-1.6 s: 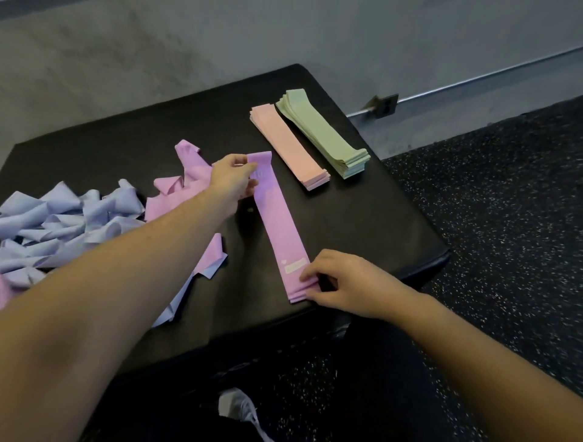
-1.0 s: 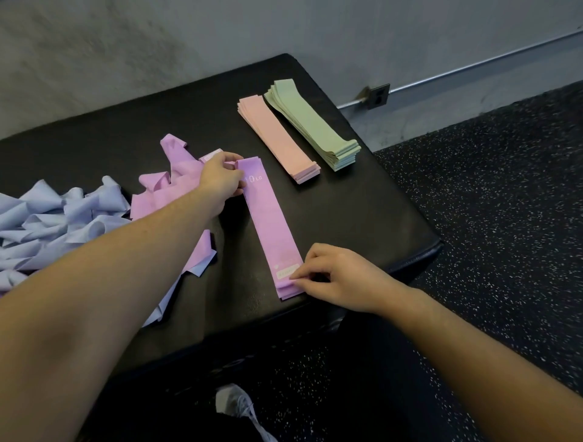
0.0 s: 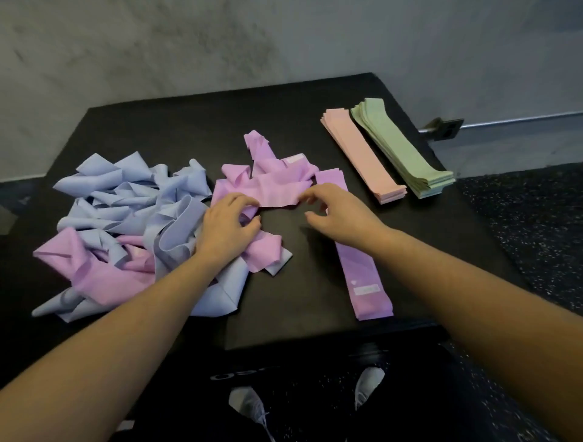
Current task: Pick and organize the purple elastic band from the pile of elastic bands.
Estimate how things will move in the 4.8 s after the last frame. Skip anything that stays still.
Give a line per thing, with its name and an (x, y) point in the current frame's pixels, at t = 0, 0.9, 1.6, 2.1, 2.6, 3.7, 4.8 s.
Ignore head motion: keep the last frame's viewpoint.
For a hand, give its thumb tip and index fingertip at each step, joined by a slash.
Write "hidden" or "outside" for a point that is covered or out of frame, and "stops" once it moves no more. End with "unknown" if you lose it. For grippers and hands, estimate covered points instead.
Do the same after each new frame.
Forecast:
purple elastic band: (278, 185) (269, 164) (313, 259) (394, 411) outside outside (358, 235)
left hand: (257, 218)/(256, 205) (259, 214)/(250, 188) (298, 219)/(294, 230) (225, 299)/(238, 293) (277, 334)/(298, 383) (269, 323)/(334, 377) (317, 150)/(330, 139)
right hand: (308, 213)/(298, 197) (285, 130)/(274, 137) (341, 136)/(317, 186) (381, 294)/(361, 268) outside/(332, 320) unknown

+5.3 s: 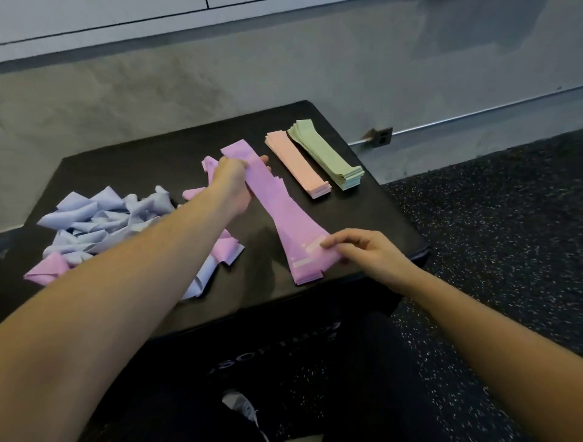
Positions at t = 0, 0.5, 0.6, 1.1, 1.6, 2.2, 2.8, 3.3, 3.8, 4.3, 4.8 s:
purple elastic band: (282, 208) (291, 209) (288, 211) (289, 224) (279, 214) stops
purple elastic band: (224, 247) (224, 247) (224, 247) (224, 247) (224, 247) (224, 247) (214, 249) (214, 237) (222, 255) (237, 251) (234, 248)
left hand: (245, 165)/(250, 158) (266, 174)/(261, 168) (267, 175)/(263, 168) (270, 185)/(271, 176) (246, 193)/(250, 187) (204, 259)/(203, 253) (191, 256)/(191, 250) (195, 253)/(187, 242) (194, 258)/(194, 252) (195, 257)/(192, 254) (205, 251)/(204, 244)
right hand: (335, 251)/(323, 246) (322, 255)/(316, 251) (315, 258)/(307, 251) (310, 274)/(308, 270) (311, 254)/(306, 251) (269, 240)/(261, 235) (211, 246)/(217, 243) (230, 226)/(222, 203) (224, 255)/(231, 239) (247, 240)/(241, 230) (232, 243)/(230, 242)

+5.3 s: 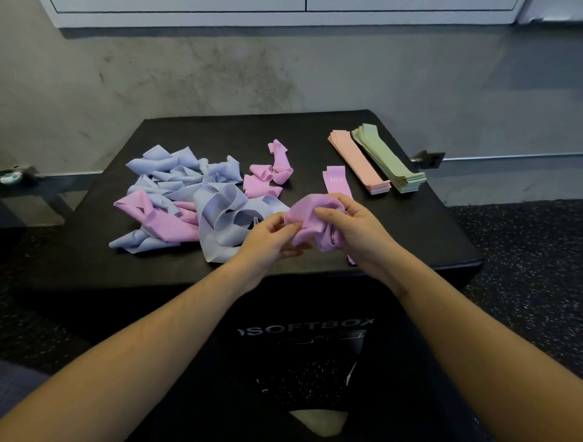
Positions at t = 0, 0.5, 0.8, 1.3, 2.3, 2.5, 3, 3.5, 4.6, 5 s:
purple elastic band: (315, 220) (310, 259) (283, 285) (316, 280) (328, 293) (315, 268) (337, 289) (338, 220) (357, 182) (355, 199)
left hand: (300, 225)/(304, 222) (283, 214)/(296, 218) (300, 222)/(306, 227) (305, 224)/(317, 225) (324, 230)/(333, 225) (315, 222)/(321, 212) (346, 224)/(332, 202) (320, 161)/(329, 161) (333, 139)/(327, 144) (333, 157)/(330, 154)
right hand: (315, 209)/(308, 205) (322, 245)/(320, 251) (310, 232)/(320, 217) (335, 217)/(331, 218) (338, 226)/(322, 225) (352, 206)/(333, 215) (346, 205)/(341, 207) (338, 251)/(339, 249) (376, 243)/(371, 236) (367, 246)/(361, 241)

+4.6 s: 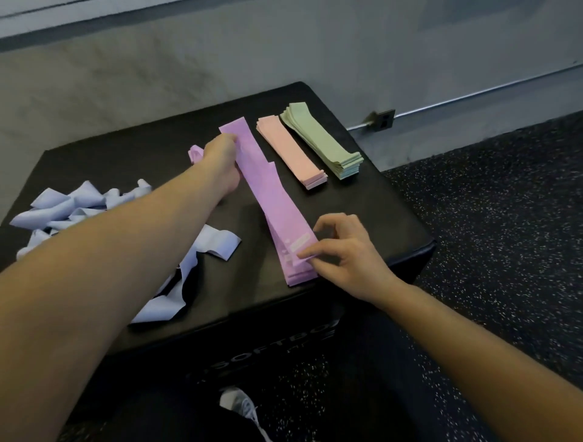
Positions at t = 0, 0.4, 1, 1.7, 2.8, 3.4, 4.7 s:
purple elastic band: (270, 193) (276, 211) (282, 219) (294, 241) stops
purple elastic band: (196, 154) (196, 154) (196, 154) (196, 154) (218, 194) (228, 216) (224, 307)
left hand: (240, 141)/(239, 145) (253, 157)/(250, 153) (257, 168)/(254, 158) (187, 235)/(185, 230) (189, 233)/(184, 227) (211, 206)/(201, 182) (181, 271)/(168, 293)
right hand: (308, 260)/(300, 254) (302, 262)/(295, 257) (303, 258)/(295, 255) (240, 220)/(228, 214) (225, 191)/(214, 181) (222, 202)/(213, 190) (205, 275)/(213, 285)

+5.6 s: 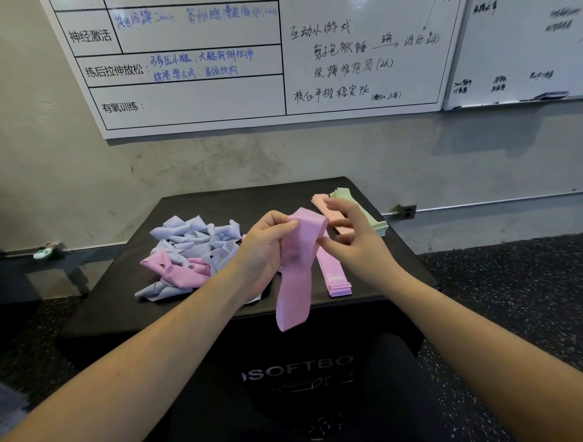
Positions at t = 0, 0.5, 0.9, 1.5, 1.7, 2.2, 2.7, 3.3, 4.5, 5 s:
purple elastic band: (298, 266) (329, 285) (325, 268) (316, 257) (310, 243) (329, 240) (331, 245) (329, 255) (312, 234) (312, 234)
left hand: (297, 224)/(290, 226) (311, 226)/(302, 222) (322, 233)/(330, 226) (288, 214)/(295, 208) (287, 211)/(287, 206) (303, 210)/(302, 209) (316, 212)/(315, 208) (315, 225)/(313, 219) (250, 269)/(252, 265) (247, 269)/(251, 261)
right hand: (316, 236)/(322, 200) (323, 221)/(313, 222) (331, 219)/(318, 214) (331, 285)/(328, 276) (342, 283)/(338, 264) (356, 285)/(350, 272) (347, 275)/(344, 273) (342, 284)/(338, 280) (268, 245)/(262, 239) (257, 248)/(260, 250)

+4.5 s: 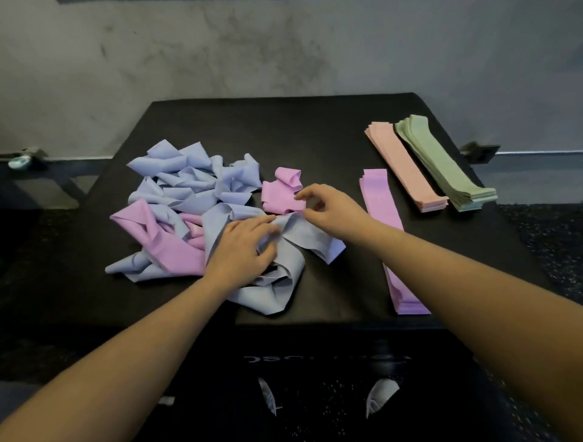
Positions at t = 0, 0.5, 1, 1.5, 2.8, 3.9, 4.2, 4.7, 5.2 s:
purple elastic band: (282, 192) (282, 191) (310, 188) (341, 216) (373, 268) (405, 300) (395, 332) (398, 347) (379, 348)
left hand: (272, 245)/(276, 234) (269, 245)/(274, 228) (271, 243)/(276, 212) (316, 217)/(305, 187) (351, 270)/(381, 273) (355, 278)/(356, 258) (379, 287)/(381, 280) (390, 296)/(385, 303) (380, 319)/(373, 294)
right hand: (303, 211)/(294, 200) (284, 207)/(287, 210) (318, 184)/(322, 176) (354, 216)/(346, 205) (450, 331)/(451, 297) (553, 318)/(562, 335) (529, 366)/(510, 408) (457, 387)/(447, 379) (524, 369)/(508, 368)

